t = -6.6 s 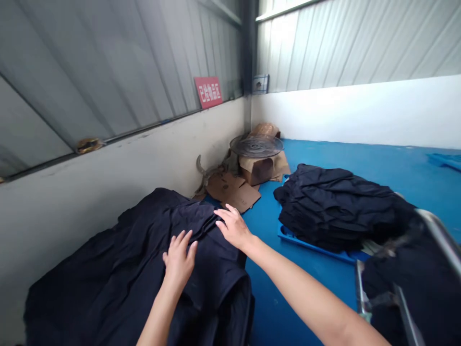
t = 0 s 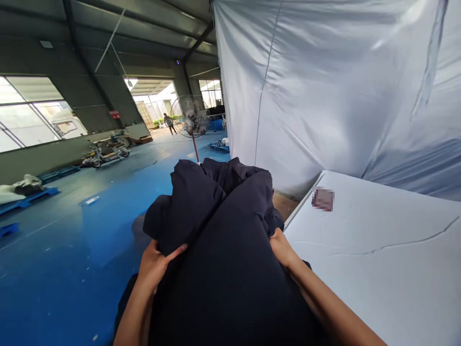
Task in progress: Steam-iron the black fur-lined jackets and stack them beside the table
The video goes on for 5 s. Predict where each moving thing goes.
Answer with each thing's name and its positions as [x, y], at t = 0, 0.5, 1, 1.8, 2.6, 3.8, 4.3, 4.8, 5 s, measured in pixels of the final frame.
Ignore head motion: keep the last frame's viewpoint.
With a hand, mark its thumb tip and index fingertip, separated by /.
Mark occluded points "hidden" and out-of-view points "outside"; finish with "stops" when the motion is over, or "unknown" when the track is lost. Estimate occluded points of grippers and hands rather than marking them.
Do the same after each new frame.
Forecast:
bundle of black jackets: [220, 255] [255, 167] [260, 202] [381, 219] stops
black fur-lined jacket: hidden hidden hidden [272, 190] outside outside outside outside outside
left hand: [184, 242]/[171, 231] [239, 168]/[233, 161] [250, 190]/[246, 188] [274, 174]/[274, 171] outside outside outside outside outside

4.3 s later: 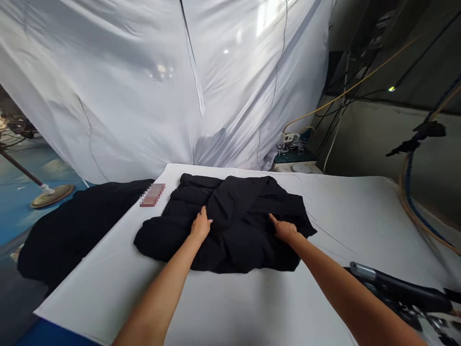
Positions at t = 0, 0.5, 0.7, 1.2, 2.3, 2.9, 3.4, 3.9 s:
black fur-lined jacket: [230, 223] [240, 228] [234, 230] [233, 230] [252, 152] [240, 212] [241, 214] [248, 217]
left hand: [211, 223]/[207, 214] [207, 177]/[203, 166] [228, 213]/[236, 206] [212, 235]/[218, 229] [196, 151]/[192, 131] [202, 246]/[205, 239] [234, 249]/[228, 230] [236, 246]/[230, 230]
right hand: [277, 233]/[269, 218] [315, 243]/[301, 235] [294, 258]/[293, 250] [303, 284]/[293, 262] [345, 132]/[359, 111] [319, 249]/[314, 244] [318, 232]/[319, 226] [343, 256]/[333, 244]

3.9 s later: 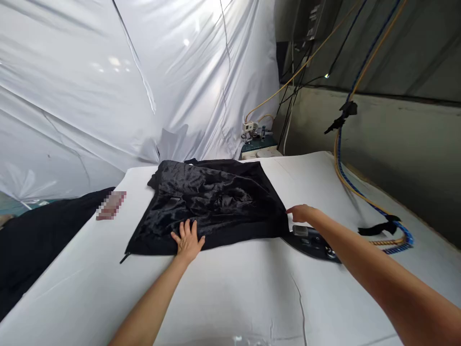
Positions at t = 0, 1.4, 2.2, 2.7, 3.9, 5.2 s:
black steam iron: [313, 242] [350, 260] [347, 252] [282, 231] [263, 233] [180, 251]
left hand: [203, 234]/[197, 221] [277, 208]/[287, 205] [258, 231]/[262, 233] [210, 241]/[212, 232] [188, 241]/[175, 233] unknown
right hand: [291, 220]/[286, 212] [321, 237]/[330, 243] [323, 238]/[330, 240] [266, 226]/[273, 221] [247, 225]/[255, 223] [188, 245]/[202, 239]

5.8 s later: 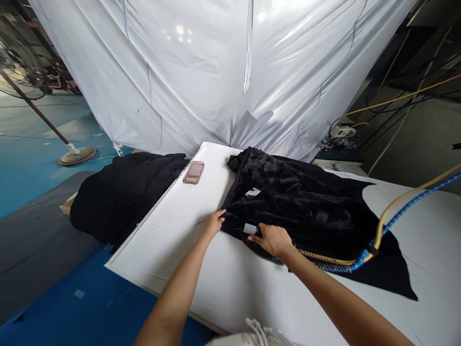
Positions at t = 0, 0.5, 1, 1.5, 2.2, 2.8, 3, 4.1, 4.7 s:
black fur-lined jacket: [303, 210] [307, 213] [307, 213] [307, 213] [307, 213] [307, 213] [307, 213] [305, 219] [301, 220]
black steam iron: [265, 246] [248, 237] [233, 227] [252, 239] [236, 228] [287, 253] [335, 272] [431, 313] outside
left hand: [222, 219]/[226, 209] [209, 222]/[209, 210] [186, 224]/[189, 214] [187, 230]/[194, 223] [195, 230]/[202, 224] [222, 230]/[229, 224] [242, 234]/[249, 229] [315, 256]/[322, 250] [332, 244]/[335, 235]
right hand: [250, 236]/[260, 234] [234, 229]/[245, 227] [221, 217]/[233, 218] [239, 226]/[250, 225] [224, 217]/[234, 216] [270, 237]/[277, 236] [310, 247]/[318, 251] [391, 279]/[396, 281] [439, 298]/[437, 300]

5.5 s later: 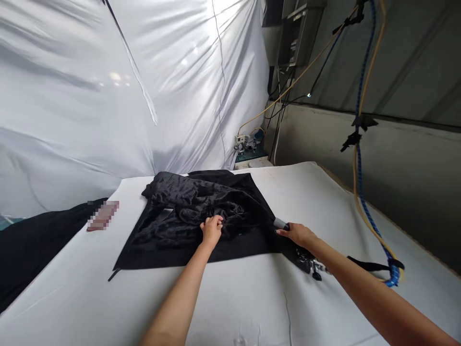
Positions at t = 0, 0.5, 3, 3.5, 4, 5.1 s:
black fur-lined jacket: [202, 218] [203, 218] [207, 203] [206, 216] [205, 216] [209, 216]
black steam iron: [294, 246] [293, 244] [308, 236] stops
left hand: [219, 226]/[223, 221] [223, 231]/[228, 225] [160, 243]/[157, 236] [149, 246]/[153, 238] [220, 257]/[226, 252] [259, 258]/[257, 237]
right hand: [277, 230]/[286, 233] [275, 226]/[283, 230] [257, 227]/[257, 222] [268, 233]/[281, 235] [276, 246]/[276, 238] [265, 255]/[270, 240]

